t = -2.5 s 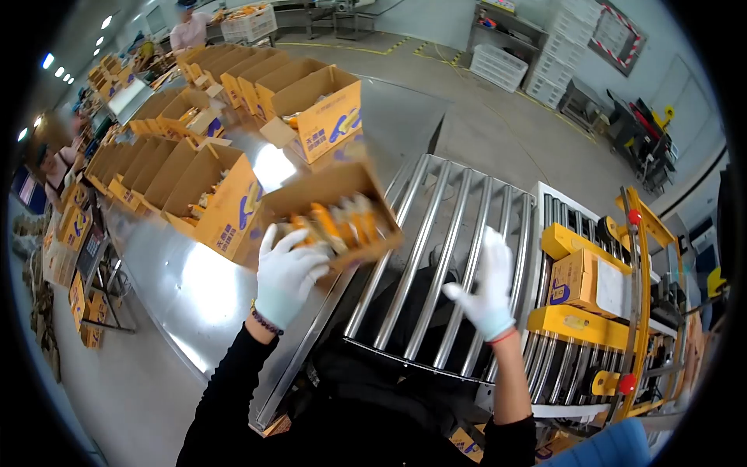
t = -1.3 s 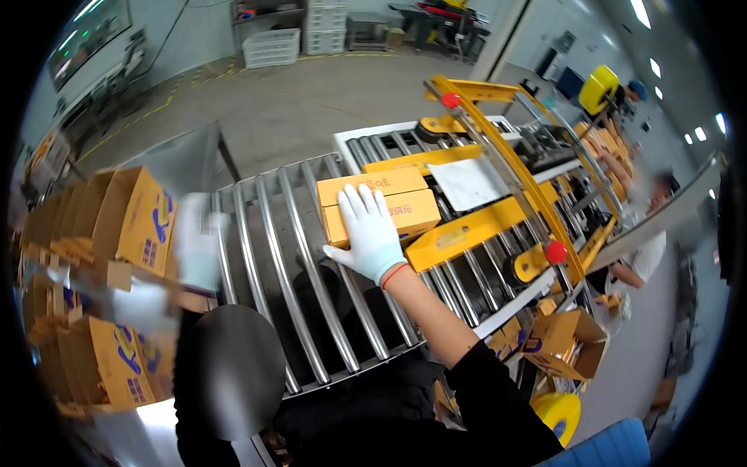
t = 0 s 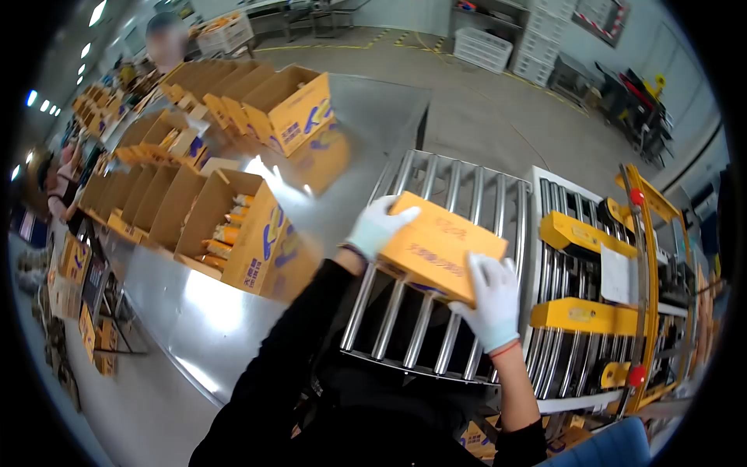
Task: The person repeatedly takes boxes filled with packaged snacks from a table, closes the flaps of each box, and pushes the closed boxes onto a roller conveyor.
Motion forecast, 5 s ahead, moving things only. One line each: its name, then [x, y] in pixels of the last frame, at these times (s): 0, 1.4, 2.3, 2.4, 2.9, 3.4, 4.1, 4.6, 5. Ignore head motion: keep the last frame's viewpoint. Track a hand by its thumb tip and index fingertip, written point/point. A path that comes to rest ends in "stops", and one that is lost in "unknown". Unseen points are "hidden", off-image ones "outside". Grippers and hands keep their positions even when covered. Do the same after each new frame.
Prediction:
yellow cardboard snack box: [441, 249] [603, 282] hidden hidden hidden hidden hidden hidden hidden
yellow cardboard snack box: [233, 230] [377, 258] [564, 266] [577, 267] [593, 278] hidden hidden hidden hidden
yellow cardboard snack box: [179, 210] [179, 210] [189, 217] [187, 217] [366, 251] [423, 253] [572, 267] [594, 281] hidden
yellow cardboard snack box: hidden [157, 200] [157, 200] [157, 200] [157, 200] [157, 200] [180, 210] [363, 259] [360, 263]
left hand: [418, 211]/[409, 203] [358, 225]/[342, 214] [203, 226]/[194, 227] [205, 234]/[198, 239] [354, 284]/[339, 270] [395, 226]/[396, 217] [171, 220]/[158, 211] [307, 283]/[309, 234] [339, 244]/[326, 220]
right hand: [459, 303]/[474, 252] [408, 276]/[411, 227] [529, 268]/[540, 243] [511, 273]/[505, 254] [415, 309]/[409, 280] [443, 318]/[460, 265] [533, 269]/[528, 248] [381, 324]/[388, 275] [397, 293]/[402, 238]

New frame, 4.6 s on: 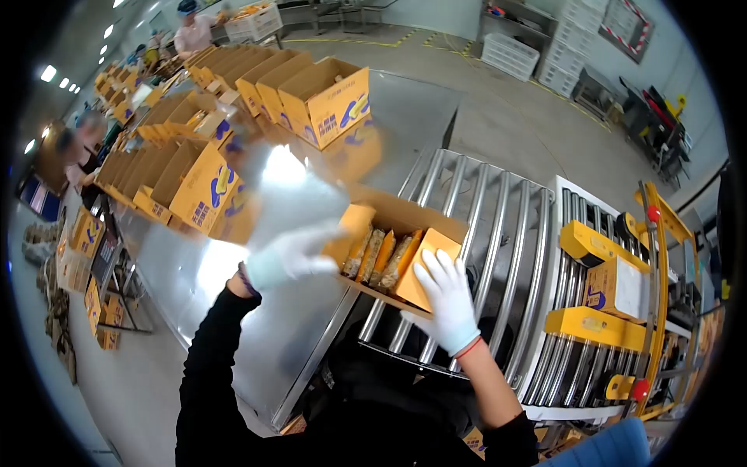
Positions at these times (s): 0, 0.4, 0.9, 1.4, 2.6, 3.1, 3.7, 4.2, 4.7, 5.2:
yellow cardboard snack box: [399, 251] [396, 255] [569, 257] [601, 275] hidden hidden hidden hidden hidden hidden
yellow cardboard snack box: [327, 102] [327, 102] [327, 102] [379, 150] [560, 263] [593, 283] hidden hidden hidden hidden
yellow cardboard snack box: [198, 189] [198, 189] [198, 189] [198, 189] [198, 189] [219, 205] [479, 254] [528, 247] [605, 269] [622, 280]
yellow cardboard snack box: [286, 79] [286, 79] [286, 79] [286, 79] [286, 79] [286, 79] [286, 79] [286, 79] [372, 121] [476, 239]
left hand: [337, 272]/[342, 223] [371, 236]/[357, 211] [497, 241]/[494, 219] [359, 183]/[350, 183] [448, 251]/[445, 226] [257, 201]/[245, 206] [440, 245]/[425, 231] [490, 237]/[478, 218] [359, 139]/[351, 138] [395, 290]/[388, 265]
right hand: [407, 318]/[419, 269] [426, 288]/[438, 233] [519, 266]/[546, 227] [478, 278]/[504, 239] [523, 271]/[553, 233] [489, 296]/[474, 275] [477, 293]/[481, 259] [507, 289]/[538, 244] [544, 275]/[546, 256] [482, 306]/[497, 265]

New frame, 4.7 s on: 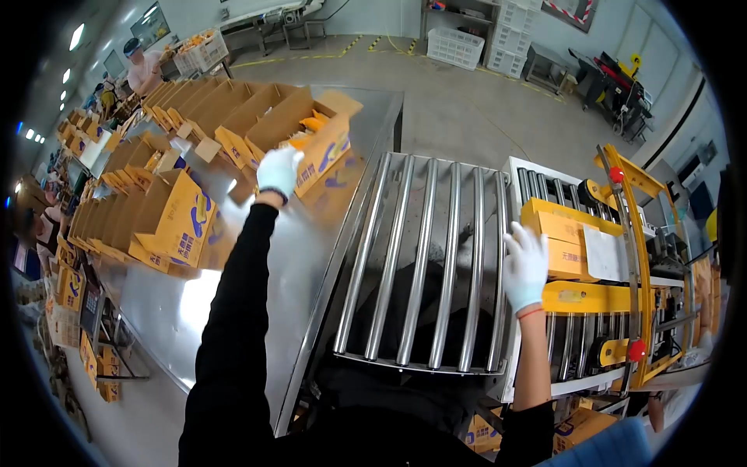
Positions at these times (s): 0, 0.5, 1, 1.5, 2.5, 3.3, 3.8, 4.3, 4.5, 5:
yellow cardboard snack box: [563, 242] [584, 249] hidden hidden hidden hidden hidden hidden hidden hidden
yellow cardboard snack box: [303, 140] [393, 242] [372, 246] [522, 245] [588, 257] hidden hidden hidden hidden hidden
yellow cardboard snack box: [175, 218] [175, 218] [175, 218] [175, 218] [375, 261] [526, 243] [562, 255] hidden hidden hidden
yellow cardboard snack box: hidden hidden hidden [161, 236] [161, 236] [161, 236] [178, 239] [331, 262] [343, 266] [430, 248]
left hand: [301, 158]/[294, 159] [348, 299]/[338, 276] [342, 237]/[323, 217] [449, 282]/[447, 269] [339, 278]/[336, 251] [455, 275]/[456, 265] [196, 256]/[189, 262] [318, 283]/[310, 273] [347, 264]/[338, 254] [391, 227]/[382, 213]
right hand: [507, 258]/[504, 239] [440, 300]/[445, 258] [400, 271]/[414, 213] [491, 255]/[517, 212] [401, 317]/[396, 292] [484, 254]/[495, 216] [477, 271]/[468, 252] [388, 319]/[374, 287] [398, 306]/[382, 272] [435, 309]/[451, 253]

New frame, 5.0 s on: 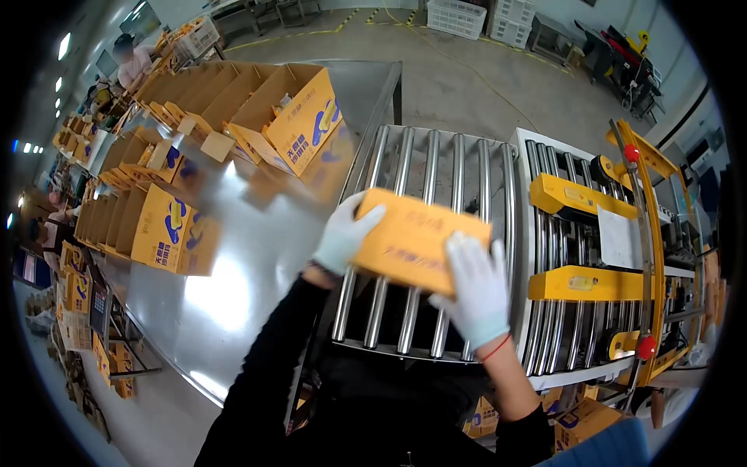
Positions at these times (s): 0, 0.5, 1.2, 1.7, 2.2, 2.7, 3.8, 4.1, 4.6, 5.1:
yellow cardboard snack box: [418, 243] [577, 227] [606, 245] hidden hidden hidden hidden hidden hidden hidden
yellow cardboard snack box: [292, 119] [297, 118] [394, 230] [459, 219] [580, 229] [601, 247] hidden hidden hidden hidden
yellow cardboard snack box: [239, 107] [239, 107] [239, 107] [239, 107] [288, 124] [375, 231] [550, 222] [574, 233] [574, 233] hidden
yellow cardboard snack box: hidden hidden [220, 109] [220, 109] [220, 109] [220, 109] [220, 109] [271, 118] [388, 252] [437, 239]
left hand: [385, 209]/[377, 193] [289, 117]/[276, 111] [377, 223]/[374, 198] [424, 192]/[415, 180] [284, 135]/[279, 126] [281, 230]/[284, 194] [325, 122]/[313, 109] [268, 148]/[266, 149] [375, 242]/[366, 231] [390, 194]/[387, 183]
right hand: [436, 297]/[453, 236] [515, 225]/[514, 207] [429, 254]/[424, 233] [468, 264]/[482, 210] [527, 229]/[521, 211] [413, 293]/[413, 251] [506, 226]/[524, 191] [474, 247]/[470, 222] [421, 281]/[418, 246] [448, 286]/[467, 229]

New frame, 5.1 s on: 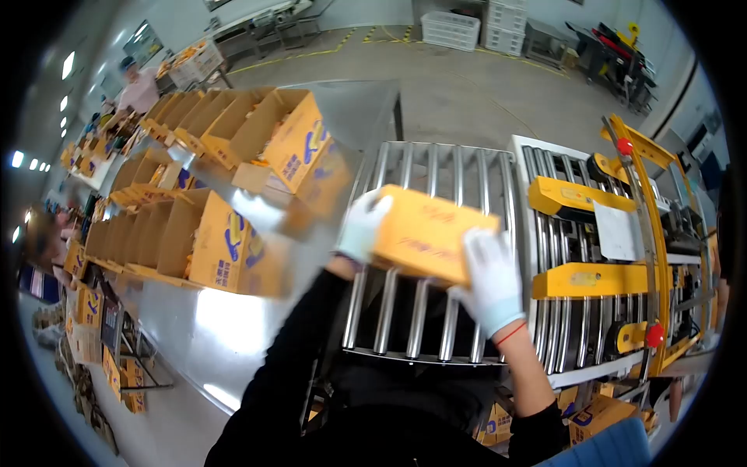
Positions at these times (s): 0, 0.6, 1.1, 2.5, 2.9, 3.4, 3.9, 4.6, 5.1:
yellow cardboard snack box: [434, 236] [569, 231] [596, 241] hidden hidden hidden hidden hidden hidden
yellow cardboard snack box: [214, 239] [199, 247] [329, 277] [580, 233] [580, 233] hidden hidden hidden hidden
yellow cardboard snack box: [284, 140] [284, 140] [284, 140] [308, 164] [375, 236] [399, 244] [534, 223] [585, 242] hidden
yellow cardboard snack box: hidden [139, 260] [139, 260] [139, 260] [139, 260] [139, 260] [139, 260] [306, 276] [355, 257]
left hand: [395, 204]/[392, 195] [200, 258]/[191, 253] [309, 294]/[311, 260] [303, 196]/[301, 184] [310, 253]/[297, 207] [363, 218]/[351, 202] [401, 248]/[401, 239] [265, 255]/[258, 227] [344, 249]/[321, 227]
right hand: [454, 288]/[467, 232] [519, 237]/[512, 222] [392, 322]/[386, 285] [459, 258]/[472, 216] [414, 298]/[405, 272] [434, 299]/[442, 243] [500, 230]/[518, 192] [387, 324]/[386, 267] [408, 285]/[411, 228]

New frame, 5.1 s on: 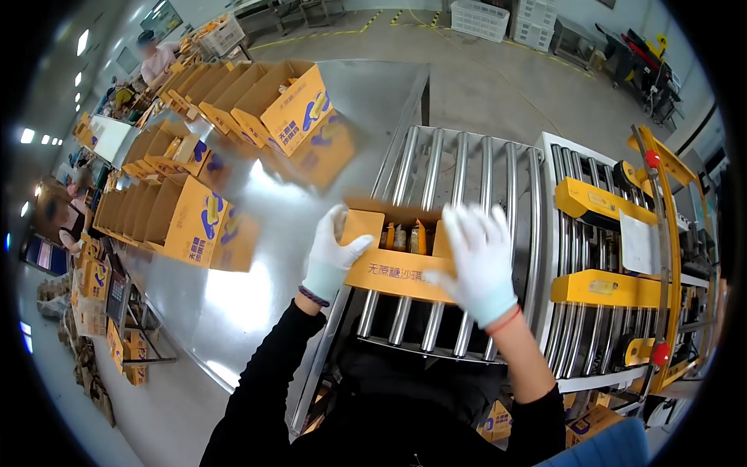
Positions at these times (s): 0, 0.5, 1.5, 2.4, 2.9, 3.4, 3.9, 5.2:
yellow cardboard snack box: [399, 251] [563, 210] [628, 246] hidden hidden hidden hidden hidden
yellow cardboard snack box: [286, 107] [286, 107] [403, 244] [577, 233] [612, 249] hidden hidden hidden
yellow cardboard snack box: [189, 219] [189, 219] [189, 219] [189, 219] [358, 247] [418, 249] [429, 231] [623, 240]
yellow cardboard snack box: [245, 96] [245, 96] [245, 96] [245, 96] [245, 96] [245, 96] [245, 96] [402, 225]
left hand: [369, 235]/[346, 209] [481, 216]/[474, 201] [376, 257]/[379, 235] [379, 247]/[367, 211] [299, 199]/[293, 173] [343, 234]/[353, 211] [395, 219]/[379, 189] [331, 265]/[335, 242]
right hand: [435, 278]/[445, 219] [513, 228]/[533, 186] [427, 298]/[419, 259] [537, 234]/[549, 204] [413, 315]/[425, 280] [424, 317]/[424, 282] [463, 249]/[480, 190] [424, 296]/[416, 244]

